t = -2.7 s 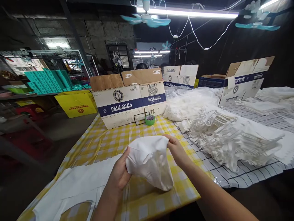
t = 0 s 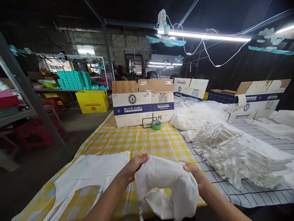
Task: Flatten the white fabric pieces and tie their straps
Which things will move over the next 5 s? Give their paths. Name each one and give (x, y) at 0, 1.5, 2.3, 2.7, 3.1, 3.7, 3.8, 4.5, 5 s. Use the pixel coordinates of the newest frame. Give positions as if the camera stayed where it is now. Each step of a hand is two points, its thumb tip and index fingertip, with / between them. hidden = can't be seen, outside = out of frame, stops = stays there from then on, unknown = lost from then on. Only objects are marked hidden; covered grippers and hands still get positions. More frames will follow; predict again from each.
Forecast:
white strappy fabric top: (165, 181) (167, 175) (165, 175) (169, 176) (177, 154) (161, 180) (159, 177) (165, 161) (164, 162)
left hand: (149, 156)/(150, 163) (144, 156)/(146, 152) (157, 163)/(157, 159) (161, 165)/(161, 160) (164, 147)/(165, 145) (148, 197)/(160, 182) (150, 208)/(161, 190) (156, 161)/(151, 154) (154, 170)/(157, 166)
right hand: (184, 169)/(180, 173) (188, 154)/(187, 153) (173, 179)/(173, 177) (188, 168)/(191, 171) (192, 138)/(194, 140) (168, 207)/(164, 205) (167, 196)/(164, 195) (172, 155)/(170, 151) (173, 151)/(173, 154)

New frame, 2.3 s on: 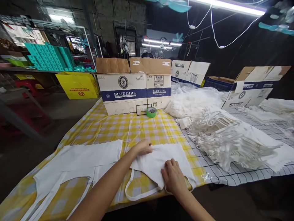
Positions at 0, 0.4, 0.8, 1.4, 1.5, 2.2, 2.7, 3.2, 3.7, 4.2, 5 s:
white strappy fabric top: (158, 163) (162, 164) (172, 144) (154, 170) (153, 167) (159, 150) (158, 152) (152, 164) (151, 162) (151, 161) (151, 156)
left hand: (151, 152)/(151, 148) (155, 154)/(155, 148) (159, 137)/(160, 134) (141, 186)/(153, 171) (143, 196)/(154, 178) (150, 151)/(145, 143) (147, 160)/(151, 155) (138, 183)/(144, 173) (140, 153)/(138, 157) (146, 172)/(147, 156) (143, 161)/(137, 147)
right hand: (166, 167)/(167, 165) (182, 155)/(185, 158) (190, 128)/(192, 130) (161, 198)/(157, 196) (161, 187)/(157, 186) (166, 143)/(165, 140) (168, 141)/(168, 143) (162, 179)/(158, 173) (161, 152)/(160, 150) (156, 174)/(151, 161) (152, 150)/(153, 152)

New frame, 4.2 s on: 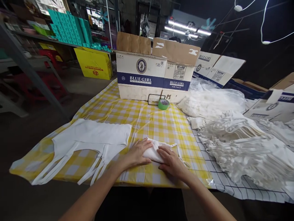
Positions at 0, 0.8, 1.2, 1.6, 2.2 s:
white strappy fabric top: (158, 151) (160, 147) (163, 147) (159, 157) (167, 142)
left hand: (152, 160)/(154, 145) (151, 149)/(145, 134) (159, 149)/(155, 139) (162, 151)/(163, 151) (161, 143)/(154, 136)
right hand: (161, 165)/(158, 151) (162, 141)/(163, 144) (169, 134)/(170, 139) (165, 137)/(166, 140) (173, 136)/(172, 135)

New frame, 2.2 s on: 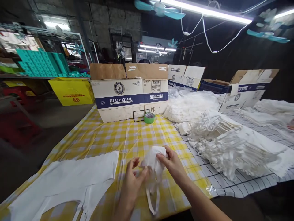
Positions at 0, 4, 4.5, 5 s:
large Blue Girl cardboard box: (131, 92) hidden hidden (123, 96)

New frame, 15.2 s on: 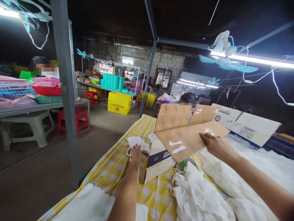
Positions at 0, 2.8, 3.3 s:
large Blue Girl cardboard box: (179, 138) (179, 126) (179, 126)
left hand: (144, 149)/(142, 145) (149, 135)/(147, 136) (149, 136)/(147, 135)
right hand: (209, 141)/(201, 134) (185, 121)/(182, 121) (192, 121)/(189, 120)

